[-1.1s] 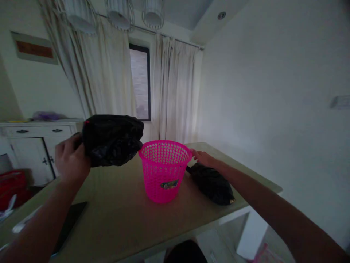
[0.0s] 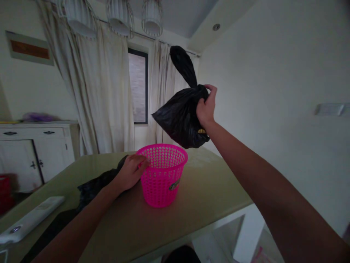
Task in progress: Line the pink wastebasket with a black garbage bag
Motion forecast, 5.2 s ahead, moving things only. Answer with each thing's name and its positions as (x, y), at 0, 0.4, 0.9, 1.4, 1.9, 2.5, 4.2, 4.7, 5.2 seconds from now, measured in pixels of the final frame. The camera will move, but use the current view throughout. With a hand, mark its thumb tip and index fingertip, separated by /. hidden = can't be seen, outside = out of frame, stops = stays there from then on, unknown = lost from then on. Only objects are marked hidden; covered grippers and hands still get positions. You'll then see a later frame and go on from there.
filled black garbage bag: (184, 115) (166, 151) (165, 155) (164, 156) (164, 156) (164, 155) (164, 166) (164, 155) (167, 161)
right hand: (198, 99)/(198, 88) (176, 136)/(170, 134) (172, 147)/(167, 143) (167, 153)/(165, 154) (168, 147)/(170, 151) (169, 147)/(168, 149) (204, 178)/(196, 166) (206, 146)/(188, 156) (182, 153)/(180, 148)

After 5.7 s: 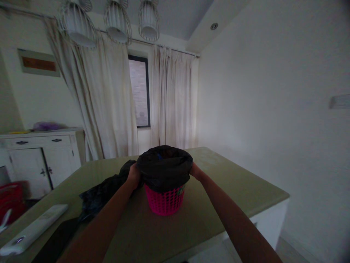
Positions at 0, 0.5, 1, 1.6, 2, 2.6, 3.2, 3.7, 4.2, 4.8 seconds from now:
pink plastic wastebasket: (165, 193) (165, 193) (165, 193) (165, 193) (165, 193) (165, 193) (165, 193) (162, 187) (164, 178) (166, 176)
filled black garbage bag: (165, 169) (165, 174) (165, 181) (165, 182) (166, 182) (165, 182) (166, 182) (166, 183) (165, 187) (162, 188)
left hand: (146, 162)/(147, 163) (142, 183)/(143, 179) (143, 193)/(139, 184) (147, 202)/(149, 192) (147, 202)/(149, 191) (147, 202)/(149, 191) (146, 202)/(148, 190) (146, 202)/(148, 189) (148, 203)/(149, 194) (146, 213)/(144, 205)
right hand: (181, 161)/(180, 159) (197, 171)/(190, 174) (192, 188)/(191, 180) (189, 190)/(186, 191) (189, 190)/(186, 192) (188, 190)/(186, 193) (189, 190)/(186, 193) (188, 190)/(186, 193) (187, 190)/(183, 191) (187, 192)/(182, 193)

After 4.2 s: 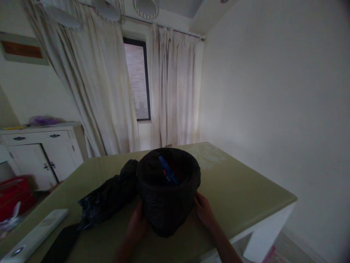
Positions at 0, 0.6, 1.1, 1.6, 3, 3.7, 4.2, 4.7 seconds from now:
pink plastic wastebasket: (168, 196) (170, 184) (165, 187) (161, 191) (167, 194) (161, 218) stops
filled black garbage bag: (168, 191) (165, 190) (169, 191) (173, 191) (168, 185) (165, 173) (164, 170) (162, 166)
left hand: (150, 209)/(152, 198) (149, 216)/(146, 207) unknown

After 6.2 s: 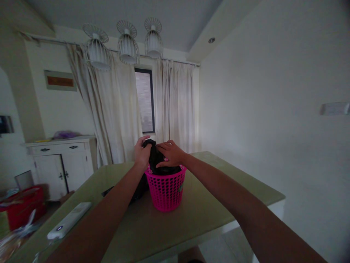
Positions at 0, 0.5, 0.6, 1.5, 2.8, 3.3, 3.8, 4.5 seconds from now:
filled black garbage bag: (162, 162) (162, 160) (161, 160) (166, 167) (169, 163) (170, 164) (169, 165) (166, 167)
left hand: (151, 145)/(149, 137) (142, 142)/(139, 137) (139, 144)/(136, 139) (166, 160)/(165, 147) (164, 161)/(159, 155) (166, 163)/(165, 160) unknown
right hand: (156, 168)/(156, 150) (174, 155)/(180, 154) (178, 154)/(183, 152) (161, 157)/(160, 158) (185, 145)/(177, 140) (178, 148)/(174, 140) (168, 153)/(167, 152) (170, 145)/(171, 153)

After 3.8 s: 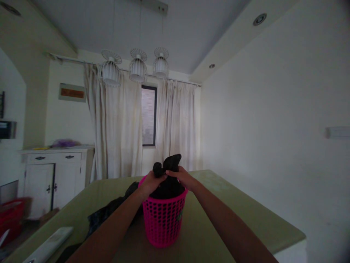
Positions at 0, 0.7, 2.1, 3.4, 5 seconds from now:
pink plastic wastebasket: (164, 213) (164, 213) (164, 213) (164, 213) (163, 201)
filled black garbage bag: (168, 186) (164, 188) (162, 183) (156, 184) (207, 170)
right hand: (168, 171)/(167, 170) (171, 162)/(170, 172) (163, 167)/(162, 168) (158, 174)/(155, 171) (212, 163)/(216, 159)

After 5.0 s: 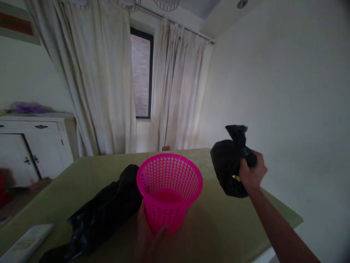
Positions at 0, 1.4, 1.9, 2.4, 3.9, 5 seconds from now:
pink plastic wastebasket: (169, 195) (181, 216) stops
filled black garbage bag: (231, 165) (232, 211) stops
loose black garbage bag: (107, 210) (92, 150) (170, 155) (179, 175) (189, 170) (171, 181)
left hand: (166, 222)/(143, 198) (37, 160)/(72, 131) (132, 158)/(127, 143) (157, 172)/(161, 175) (162, 175)/(168, 169) (144, 186)/(145, 176)
right hand: (242, 158)/(246, 152) (200, 172)/(199, 157) (201, 155)/(210, 136) (200, 161)/(194, 156) (213, 158)/(210, 142) (198, 194)/(189, 181)

